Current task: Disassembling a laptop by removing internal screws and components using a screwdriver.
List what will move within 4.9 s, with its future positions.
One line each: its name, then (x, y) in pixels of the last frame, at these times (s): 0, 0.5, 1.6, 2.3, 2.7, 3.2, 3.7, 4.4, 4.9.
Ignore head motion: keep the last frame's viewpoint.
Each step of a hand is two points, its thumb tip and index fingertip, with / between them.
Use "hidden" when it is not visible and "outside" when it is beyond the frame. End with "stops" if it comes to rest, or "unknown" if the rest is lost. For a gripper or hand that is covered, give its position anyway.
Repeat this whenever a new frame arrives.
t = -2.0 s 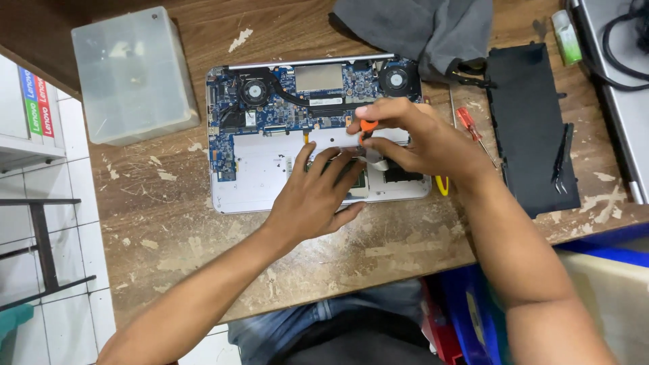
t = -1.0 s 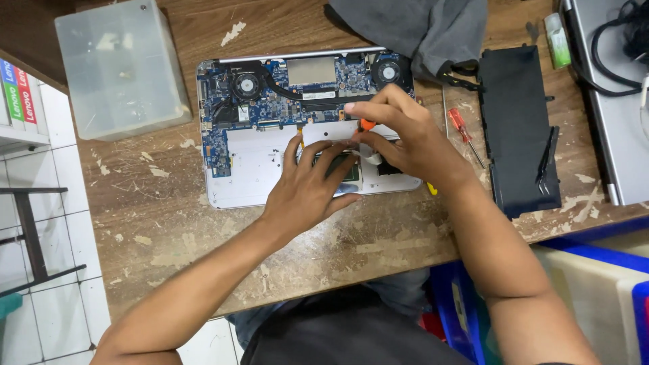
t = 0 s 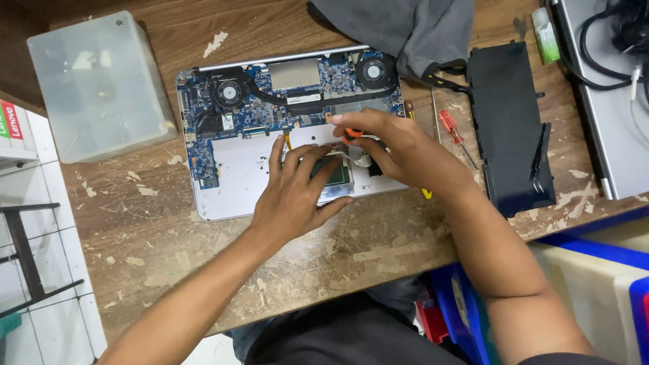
left hand: (352, 198)/(338, 160) (351, 198)/(338, 161) (348, 195)/(338, 160) (348, 196)/(338, 160) (348, 196)/(337, 160) (348, 196)/(339, 158) (350, 203)/(341, 163) (351, 200)/(341, 163) (352, 201)/(351, 157)
right hand: (350, 144)/(331, 116) (350, 142)/(333, 106) (348, 142)/(330, 111) (354, 137)/(346, 100) (353, 136)/(343, 103) (346, 141)/(331, 103) (352, 142)/(333, 107) (353, 143)/(334, 118) (351, 135)/(336, 100)

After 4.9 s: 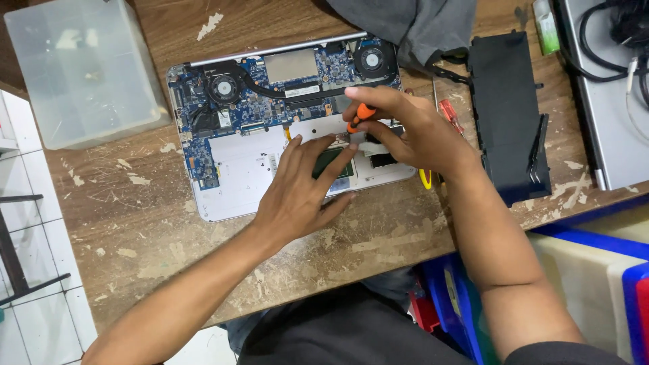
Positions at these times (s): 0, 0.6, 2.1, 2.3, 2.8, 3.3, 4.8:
orange and black precision screwdriver: (363, 113) (363, 112) (371, 95) (373, 90) (346, 114) (332, 125) (295, 131)
left hand: (353, 191)/(354, 145) (361, 201)/(373, 155) (345, 176)/(326, 185) (336, 172)/(316, 185) (293, 164)/(289, 161) (269, 165)/(268, 167) (273, 169)/(273, 153)
right hand: (354, 123)/(341, 85) (358, 124)/(342, 88) (367, 114)/(377, 61) (366, 106)/(387, 46) (336, 132)/(363, 80) (326, 137)/(352, 83) (296, 143)/(287, 106)

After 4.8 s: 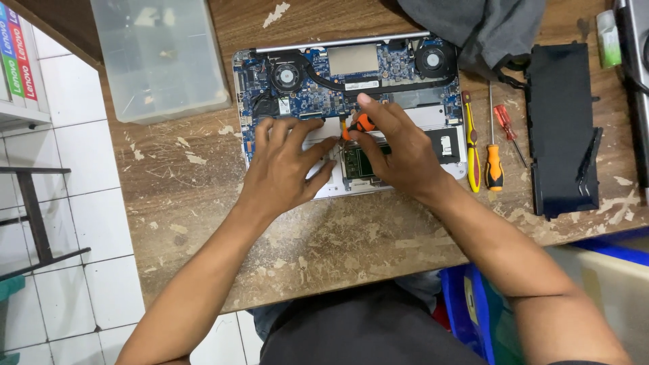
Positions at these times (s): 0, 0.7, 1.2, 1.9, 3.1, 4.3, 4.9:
orange and black precision screwdriver: (362, 123) (356, 118) (348, 122) (353, 127) (358, 122) (354, 121) (361, 118)
left hand: (330, 159)/(331, 143) (342, 165)/(339, 148) (342, 168)/(340, 146) (345, 180)/(340, 151) (342, 179)/(338, 151) stops
right hand: (357, 135)/(363, 97) (348, 125)/(347, 85) (343, 136)/(330, 94) (346, 143)/(336, 102) (349, 138)/(345, 97) (341, 137)/(338, 97) (348, 131)/(354, 87)

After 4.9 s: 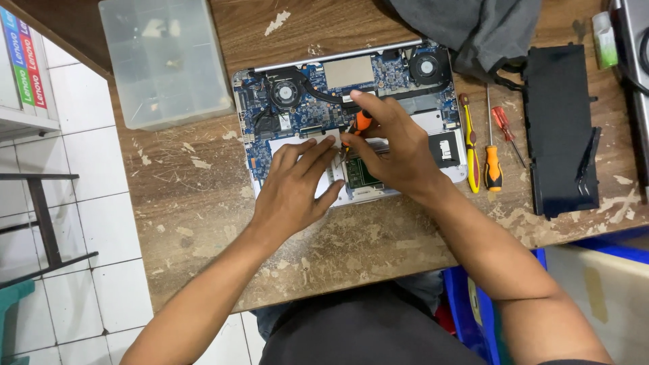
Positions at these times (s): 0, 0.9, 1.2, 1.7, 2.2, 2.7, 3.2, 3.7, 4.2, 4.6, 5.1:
orange and black precision screwdriver: (361, 122) (355, 129) (350, 138) (346, 144) (353, 141) (353, 145) (356, 149) (354, 144) (351, 147) (351, 148) (356, 144)
left hand: (340, 180)/(336, 150) (342, 180)/(338, 150) (340, 180)/(338, 151) (357, 158)/(347, 111) (375, 147)/(365, 134) (380, 151)/(368, 138) (380, 167)/(375, 149) (370, 157)/(374, 145) (367, 155)/(368, 145) (369, 159)/(369, 146) (367, 152)/(372, 145)
right hand: (349, 135)/(353, 93) (342, 142)/(346, 105) (342, 150)/(337, 120) (346, 153)/(339, 131) (347, 145)/(354, 132) (345, 151)/(351, 142) (348, 156)/(341, 140) (354, 151)/(341, 136) (351, 155)/(336, 138) (351, 153)/(342, 146) (353, 153)/(340, 143)

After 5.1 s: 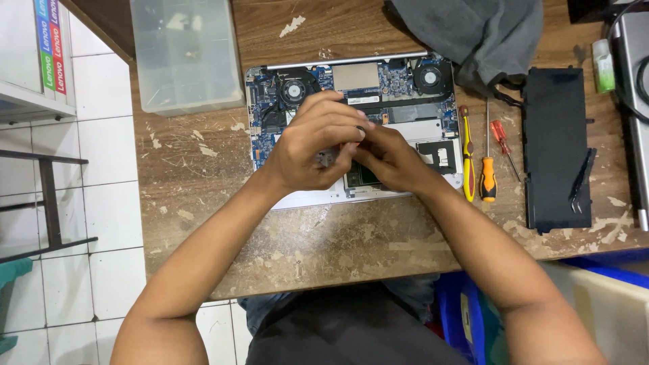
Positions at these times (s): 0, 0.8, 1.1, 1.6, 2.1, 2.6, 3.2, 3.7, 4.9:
right hand: (352, 151)/(340, 140) (346, 148)/(339, 138) (345, 151)/(346, 140) (341, 149)/(351, 143) (350, 150)/(354, 144) (343, 149)/(347, 143) (350, 153)/(342, 143) (347, 148)/(347, 135) (342, 151)/(342, 147)

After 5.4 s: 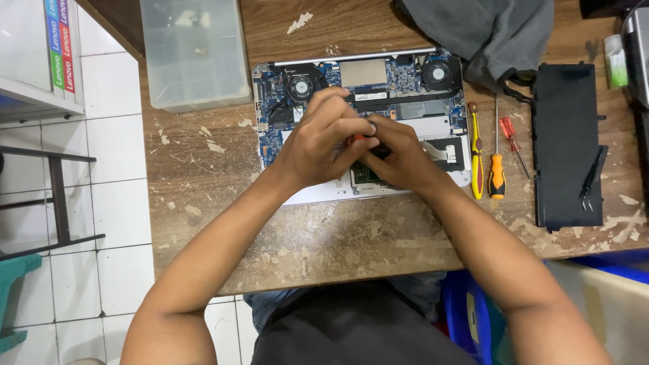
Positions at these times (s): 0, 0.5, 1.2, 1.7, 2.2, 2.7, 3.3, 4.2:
orange and black precision screwdriver: (360, 136) (361, 135) (363, 132) (363, 135) (395, 110) (410, 110) (432, 136) (443, 129)
left hand: (372, 141)/(373, 130) (379, 147)/(371, 129) (374, 139)/(373, 132) (378, 142)/(375, 126) (347, 147)/(347, 142) (337, 169)/(332, 166) (363, 198)/(360, 169) (375, 182)/(371, 174)
right hand: (353, 147)/(353, 141) (360, 143)/(362, 137) (353, 145)/(352, 142) (357, 142)/(357, 134) (370, 130)/(372, 112) (384, 131)/(388, 117) (401, 155)/(406, 143) (420, 149)/(428, 146)

